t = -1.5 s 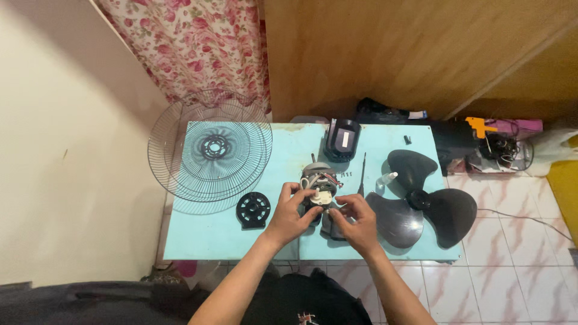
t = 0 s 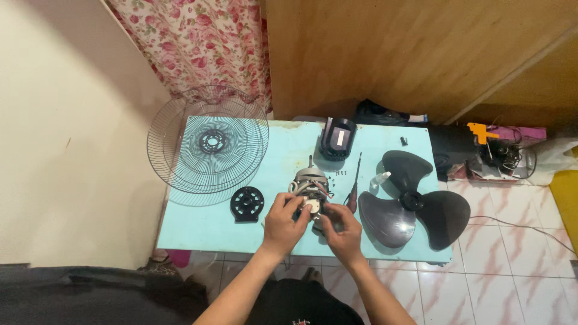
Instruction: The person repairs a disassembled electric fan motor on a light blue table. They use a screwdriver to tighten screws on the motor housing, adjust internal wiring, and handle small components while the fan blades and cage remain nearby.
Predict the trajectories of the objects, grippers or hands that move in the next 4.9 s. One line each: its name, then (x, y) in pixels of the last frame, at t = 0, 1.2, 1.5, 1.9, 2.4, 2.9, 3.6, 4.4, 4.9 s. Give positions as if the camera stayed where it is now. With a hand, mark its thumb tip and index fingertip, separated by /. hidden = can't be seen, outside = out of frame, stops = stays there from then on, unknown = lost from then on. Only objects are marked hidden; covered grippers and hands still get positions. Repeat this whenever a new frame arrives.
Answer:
right hand: (322, 217)/(327, 206) (346, 201)/(348, 191) (349, 200)/(355, 191) (340, 210)/(344, 196) (338, 205)/(338, 196) (348, 207)/(343, 206) (325, 213)/(328, 198) (318, 218)/(324, 209) (355, 202)/(352, 205)

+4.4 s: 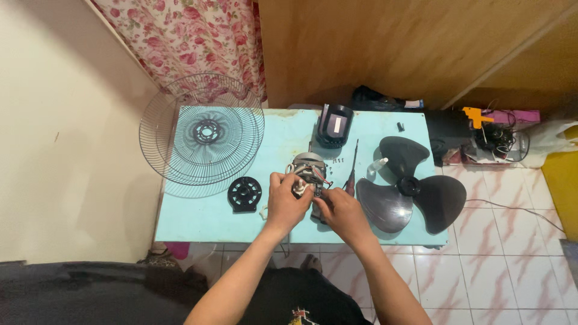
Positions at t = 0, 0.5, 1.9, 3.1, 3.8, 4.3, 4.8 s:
small metal screw: hidden hidden (331, 168) (339, 187) (333, 202) (343, 199) (341, 196)
right hand: (316, 203)/(322, 193) (352, 187)/(350, 190) (332, 169)/(334, 168) (341, 195)/(342, 190) (335, 206)/(335, 202) (344, 202)/(345, 199) (341, 198)/(343, 194)

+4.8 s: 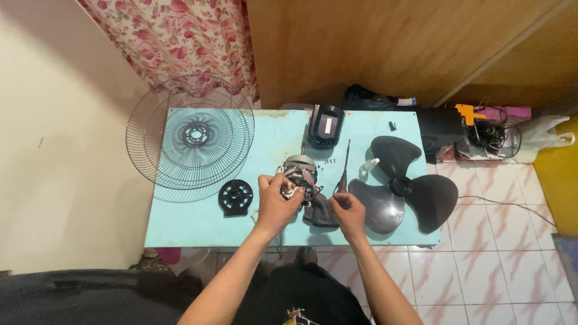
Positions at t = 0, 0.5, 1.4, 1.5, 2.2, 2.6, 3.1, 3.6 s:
small metal screw: (331, 199) (327, 180) hidden hidden hidden hidden hidden hidden
small metal screw: hidden hidden hidden hidden (318, 164) (326, 173) (320, 187) (314, 189)
right hand: (331, 200)/(333, 197) (327, 181)/(330, 179) (325, 176)/(328, 173) (324, 173)/(327, 169) (320, 166)/(321, 164) (330, 177)/(331, 172) (325, 194)/(325, 190) (317, 196)/(317, 189)

